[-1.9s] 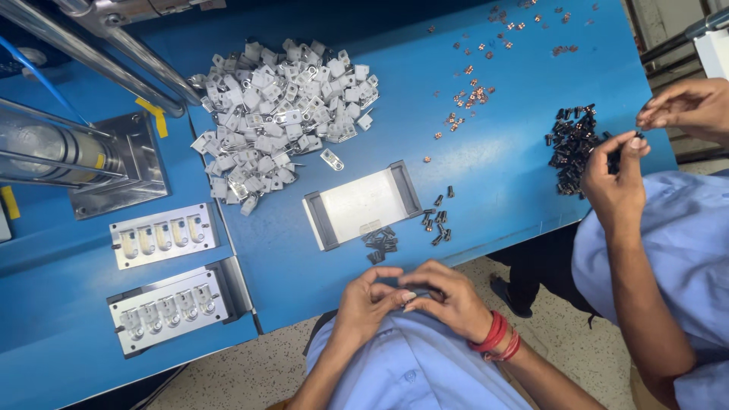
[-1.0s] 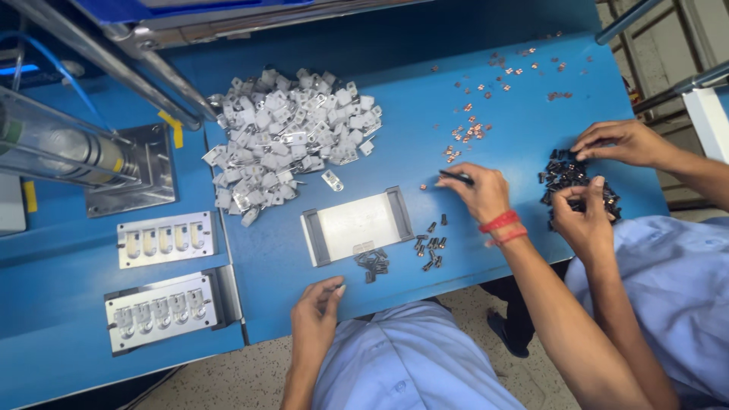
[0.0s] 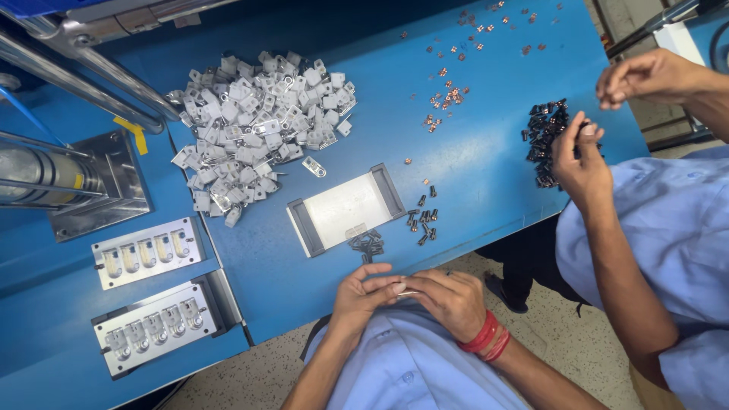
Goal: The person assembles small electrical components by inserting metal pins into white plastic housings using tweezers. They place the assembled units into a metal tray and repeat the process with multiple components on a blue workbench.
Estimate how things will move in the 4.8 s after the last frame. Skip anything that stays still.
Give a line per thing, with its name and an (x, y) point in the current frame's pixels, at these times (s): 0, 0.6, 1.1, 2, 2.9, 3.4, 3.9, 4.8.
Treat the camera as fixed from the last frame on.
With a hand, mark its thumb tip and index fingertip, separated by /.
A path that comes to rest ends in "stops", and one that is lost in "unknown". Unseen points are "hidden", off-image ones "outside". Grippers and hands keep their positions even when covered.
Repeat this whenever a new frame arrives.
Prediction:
black tweezers: (442, 235) (464, 220) (440, 168) (371, 274) (446, 267) (423, 278) (383, 263) (429, 272)
five-slot metal tray: (147, 253) (147, 253) (147, 253) (155, 254) (352, 214) stops
white plastic housing: (314, 167) (314, 167) (314, 167) (314, 167) (314, 167) (319, 160) (360, 262) (371, 270)
left hand: (397, 286)/(391, 268) (383, 249)/(369, 235) (388, 258)/(380, 256) (157, 283)/(156, 228) (368, 238)/(352, 180) (326, 169)/(315, 151) (355, 289)/(355, 251) (381, 275)/(376, 257)
right hand: (407, 294)/(407, 279) (442, 238)/(459, 222) (423, 183)/(434, 176) (359, 288)/(355, 272) (429, 279)/(429, 267) (405, 288)/(410, 277) (356, 278)/(366, 266) (415, 281)/(411, 273)

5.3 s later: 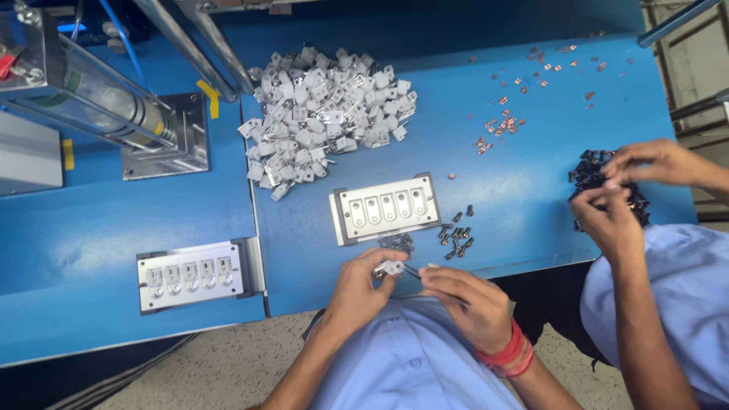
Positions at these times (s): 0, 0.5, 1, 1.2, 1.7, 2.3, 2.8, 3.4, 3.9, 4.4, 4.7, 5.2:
black tweezers: (431, 282) (424, 281) (464, 273) (467, 271) (455, 274) (485, 221) (481, 232) (424, 263) (431, 270) (428, 281) (444, 270) (483, 262)
white plastic housing: (390, 269) (386, 269) (399, 268) (401, 263) (351, 212) stops
white plastic housing: hidden hidden hidden hidden hidden hidden (319, 178) (401, 262) (394, 271) (389, 269) (373, 232) (370, 211)
left hand: (392, 280)/(401, 259) (388, 281)/(399, 259) (406, 273)/(412, 254) (409, 271)/(414, 249) (357, 221)/(342, 194) (351, 221)/(338, 192) (332, 186)/(314, 175) (400, 274)/(404, 244) (401, 279)/(402, 257) (398, 279)/(404, 255) (381, 245)/(376, 225) (344, 189)/(330, 169)
right hand: (426, 292)/(426, 280) (411, 290)/(411, 282) (458, 278)/(460, 270) (460, 276)/(462, 268) (449, 280)/(449, 268) (472, 223)/(474, 207) (462, 235)/(459, 225) (404, 273)/(409, 256) (410, 278)/(414, 267) (424, 289)/(425, 281) (439, 278)/(442, 270) (473, 265)/(465, 254)

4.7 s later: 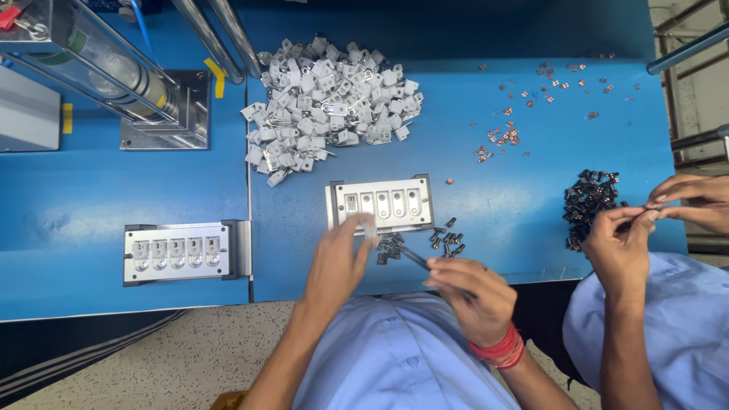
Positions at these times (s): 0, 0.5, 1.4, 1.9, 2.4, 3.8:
black tweezers: (435, 272) (474, 268) (452, 281) (437, 266) (420, 293) (464, 254)
white plastic housing: (368, 227) (367, 205) stops
white plastic housing: hidden hidden (391, 262) (406, 271) (373, 267) (385, 204)
left hand: (374, 240)/(371, 219) (343, 180)/(331, 157) (400, 272)/(398, 242) (412, 286)/(421, 253) (383, 273)/(392, 251) (367, 192)/(366, 178)
right hand: (429, 279)/(433, 271) (464, 270)/(457, 258) (431, 280)/(427, 266) (413, 276)/(418, 268) (419, 301)/(420, 290) (454, 254)/(453, 240)

